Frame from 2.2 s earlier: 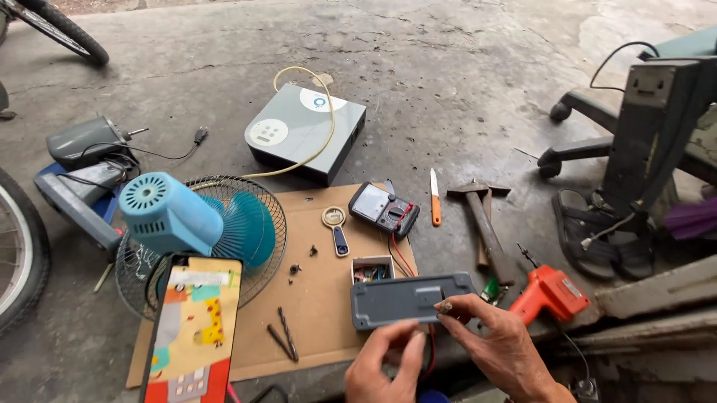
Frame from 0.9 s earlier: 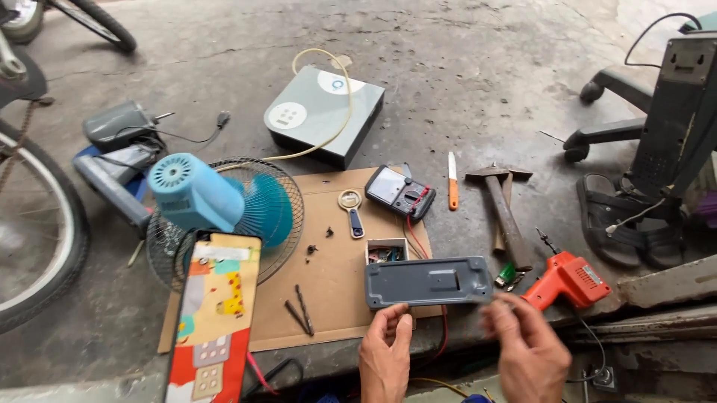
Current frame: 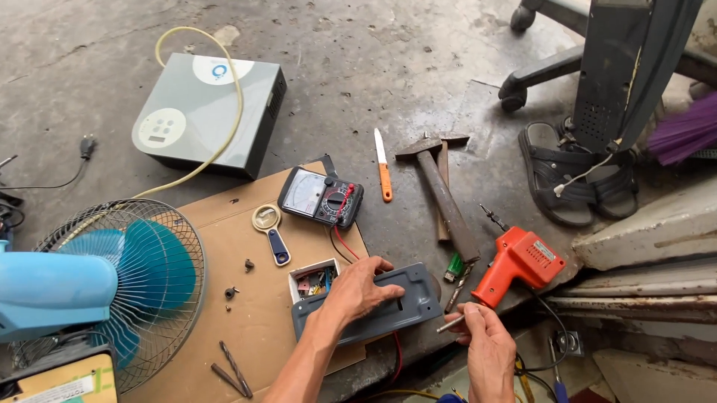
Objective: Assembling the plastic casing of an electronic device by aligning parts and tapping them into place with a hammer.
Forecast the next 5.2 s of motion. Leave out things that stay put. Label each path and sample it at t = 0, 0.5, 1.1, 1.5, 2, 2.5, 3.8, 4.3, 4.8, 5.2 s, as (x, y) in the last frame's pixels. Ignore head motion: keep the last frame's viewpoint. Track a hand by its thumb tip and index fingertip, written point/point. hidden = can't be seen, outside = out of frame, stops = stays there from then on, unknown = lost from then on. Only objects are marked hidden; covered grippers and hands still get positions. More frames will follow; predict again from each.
grey rectangular casing panel: (367, 307) (359, 309) (359, 309) (359, 309) (359, 309) (359, 309) (351, 317) (361, 305) stops
short metal punch rod: (450, 325) (443, 336) (429, 363) (388, 345) (388, 287) (389, 282) (270, 354) (287, 342) stops
small dark metal nut: hidden hidden hidden (435, 324) (437, 286) hidden hidden hidden hidden hidden
left hand: (403, 291)/(389, 268) (440, 349)/(442, 331) (424, 381)/(418, 355) (396, 355)/(395, 337) (397, 298)/(395, 294) (400, 289)/(398, 284) (284, 331)/(289, 349) (301, 319)/(306, 330) (305, 320)/(311, 333) (306, 320)/(313, 329)
right hand: (471, 308)/(456, 308) (456, 316)/(433, 301) (452, 345)/(439, 336) (441, 327)/(430, 314) (437, 292)/(434, 286) (429, 294)/(428, 284) (416, 306)/(421, 294) (423, 285)/(425, 275) stops

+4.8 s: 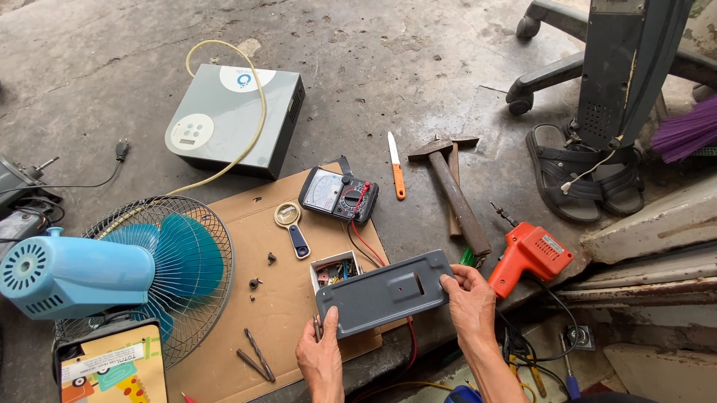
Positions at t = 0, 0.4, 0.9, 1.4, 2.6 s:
grey rectangular casing panel: (384, 294) (385, 293) (384, 299) (422, 389) (337, 351)
short metal punch rod: (317, 328) (317, 328) (300, 333) hidden hidden
left hand: (330, 308)/(335, 322) (331, 309)/(336, 318) (316, 316)/(315, 316) (293, 367)/(314, 340) outside/(380, 376)
right hand: (443, 277)/(446, 268) (444, 279)/(445, 270) (458, 288)/(461, 273) (475, 329)/(464, 305) (427, 332)/(423, 286)

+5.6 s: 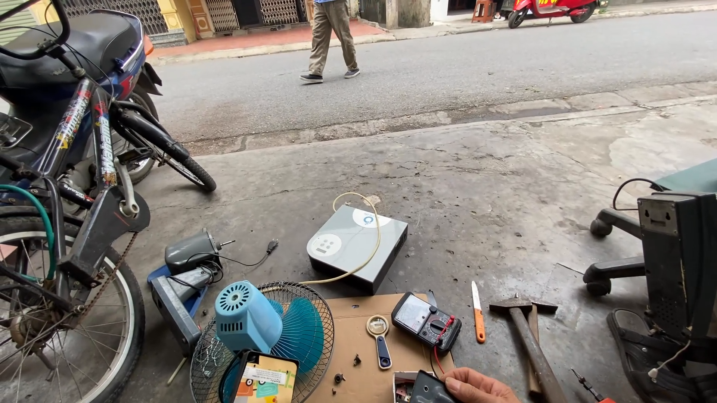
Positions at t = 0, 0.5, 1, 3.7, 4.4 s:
grey rectangular casing panel: (431, 391) outside outside outside outside
large dark-handled hammer: (531, 351) (531, 351) (531, 351) (541, 343) outside
right hand: (449, 382)/(441, 380) (538, 353)/(533, 352) outside (540, 349)/(550, 355) outside

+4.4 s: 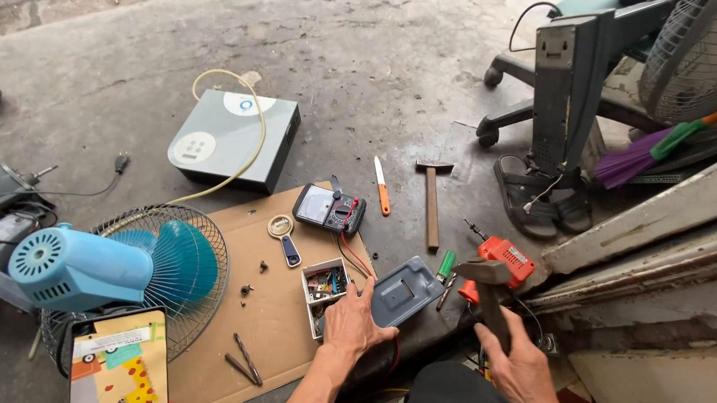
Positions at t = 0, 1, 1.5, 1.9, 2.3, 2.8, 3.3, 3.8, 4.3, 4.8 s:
grey rectangular casing panel: (387, 300) (384, 300) (384, 302) (385, 305) (386, 306) (381, 300) (379, 301) (373, 299) (380, 300) (374, 308)
large dark-handled hammer: (492, 307) (442, 296) (445, 293) (444, 293) (439, 304) (449, 294) (432, 307) (431, 308) (447, 298) (430, 301)
left hand: (399, 333)/(371, 276) (396, 334)/(369, 281) (397, 335)/(367, 286) (396, 338)/(369, 291) (394, 336)/(368, 287) (394, 336)/(364, 287) (392, 335)/(364, 292) (390, 334)/(362, 291) (407, 329)/(369, 263) (412, 321)/(381, 269)
right hand: (483, 328)/(496, 315) (444, 326)/(446, 292) (446, 323)/(449, 294) (446, 324)/(450, 293) (441, 328)/(443, 298) (449, 325)/(455, 287) (445, 328)/(449, 291) (448, 337)/(447, 309) (453, 322)/(459, 286) (438, 323)/(442, 284)

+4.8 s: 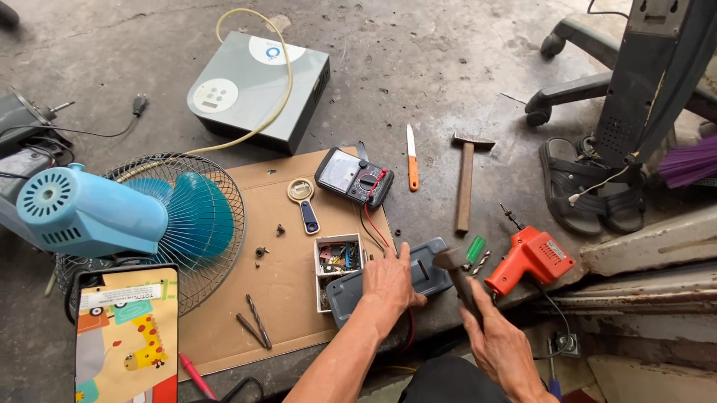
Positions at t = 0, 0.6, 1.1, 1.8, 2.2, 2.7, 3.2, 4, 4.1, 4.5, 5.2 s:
large dark-handled hammer: (463, 288) (462, 281) (462, 275) (500, 296) (549, 300) (524, 256) (510, 242) (503, 257) stops
short metal punch rod: hidden hidden hidden hidden hidden hidden hidden (444, 295) (445, 301) (442, 302) (392, 286)
small dark metal nut: (398, 232) (398, 232) (398, 232) (398, 232) (398, 232) (398, 232) (396, 230) (474, 297) (474, 303) (469, 302) (466, 273)
left hand: (428, 301)/(401, 243) (425, 299)/(400, 245) (424, 299)/(400, 245) (427, 296)/(400, 236) (403, 231)/(381, 219) (378, 214)/(385, 205) (395, 241)/(394, 226) (469, 299)/(473, 309) (466, 305)/(467, 319) (462, 304)/(461, 325) (399, 268)/(409, 267)
right hand: (461, 309)/(470, 268) (463, 307)/(469, 270) (459, 309)/(464, 276) (489, 327)/(498, 289) (545, 325)/(559, 314) (514, 273)/(533, 261) (502, 264)/(519, 246) (477, 310)/(472, 284) (479, 316)/(470, 295) (470, 313)/(463, 296) (464, 279)/(461, 271)

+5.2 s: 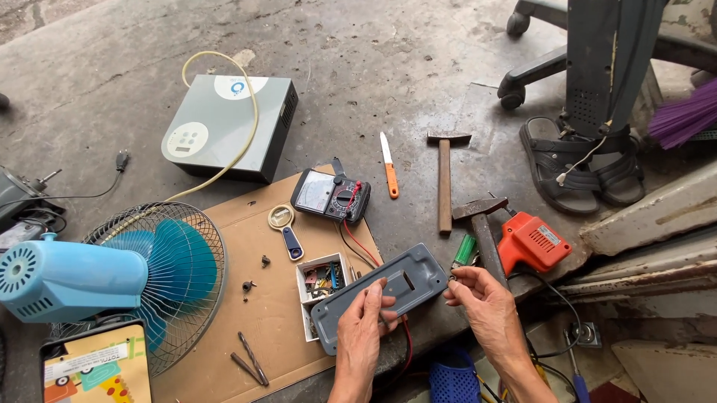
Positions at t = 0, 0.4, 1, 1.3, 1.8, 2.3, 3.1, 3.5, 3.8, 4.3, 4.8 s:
short metal punch rod: (379, 302) (399, 275) (381, 269) (357, 272) stops
small dark metal nut: (453, 278) (455, 280) (461, 282) (460, 280) (463, 284) (467, 282) (449, 278) (448, 276) (447, 277) (446, 276) (458, 267)
left hand: (375, 284)/(390, 281) (407, 268)/(409, 257) (386, 271)/(396, 260) (426, 313)/(391, 262) (422, 320)/(419, 271) (418, 320)/(422, 275) (412, 326)/(424, 275) (414, 324)/(424, 275) (414, 324)/(424, 276) (413, 327)/(423, 273) (410, 308)/(417, 264)
right hand: (451, 284)/(449, 276) (454, 285)/(454, 276) (460, 288)/(461, 278) (460, 286)/(461, 279) (464, 289)/(464, 281) (465, 288)/(467, 280) (448, 285)/(448, 279) (448, 284)/(448, 278) (448, 284)/(447, 278) (445, 283)/(446, 277) (456, 275)/(457, 269)

